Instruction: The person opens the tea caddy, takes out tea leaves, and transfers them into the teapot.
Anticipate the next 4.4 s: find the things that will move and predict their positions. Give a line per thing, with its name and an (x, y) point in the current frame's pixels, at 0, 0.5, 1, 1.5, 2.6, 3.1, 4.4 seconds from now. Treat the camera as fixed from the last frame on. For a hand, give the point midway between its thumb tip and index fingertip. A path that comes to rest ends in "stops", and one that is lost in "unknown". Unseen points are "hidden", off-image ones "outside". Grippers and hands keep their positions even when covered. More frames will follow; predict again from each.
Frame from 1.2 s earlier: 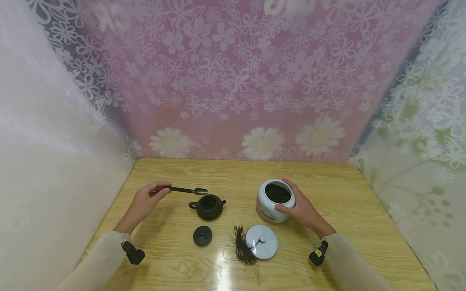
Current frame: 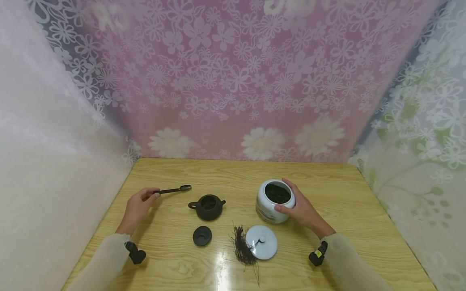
left hand: (165, 191) (164, 199) (165, 203) (167, 191) (197, 199) (207, 214) (209, 234)
right hand: (283, 191) (284, 191) (286, 190) (285, 174) (232, 182) (219, 195) (217, 202)

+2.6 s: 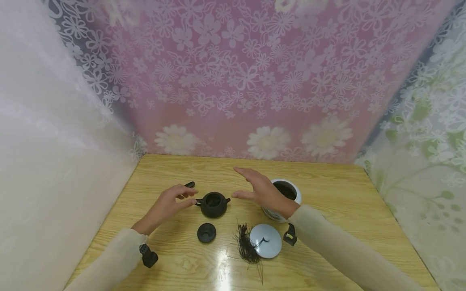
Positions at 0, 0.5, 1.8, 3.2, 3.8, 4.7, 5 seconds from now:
small black teapot lid: (207, 233) (207, 233) (206, 232) (213, 200) stops
left hand: (203, 197) (212, 212) (214, 231) (220, 197) (220, 198) (245, 204) (257, 211)
right hand: (238, 181) (225, 193) (222, 200) (222, 200) (223, 199) (254, 178) (270, 176)

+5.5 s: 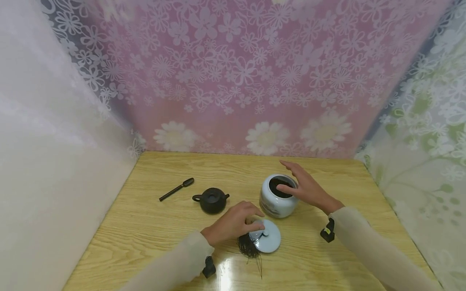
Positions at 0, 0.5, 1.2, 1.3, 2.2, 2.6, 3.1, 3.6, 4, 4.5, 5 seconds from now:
white tea caddy lid with tassel: (264, 236) (264, 236) (265, 236) (265, 236) (261, 206) (271, 189) (280, 184) (284, 185) stops
left hand: (269, 222) (270, 233) (272, 234) (272, 233) (268, 203) (278, 188) (287, 181) (292, 181) stops
right hand: (283, 173) (286, 182) stops

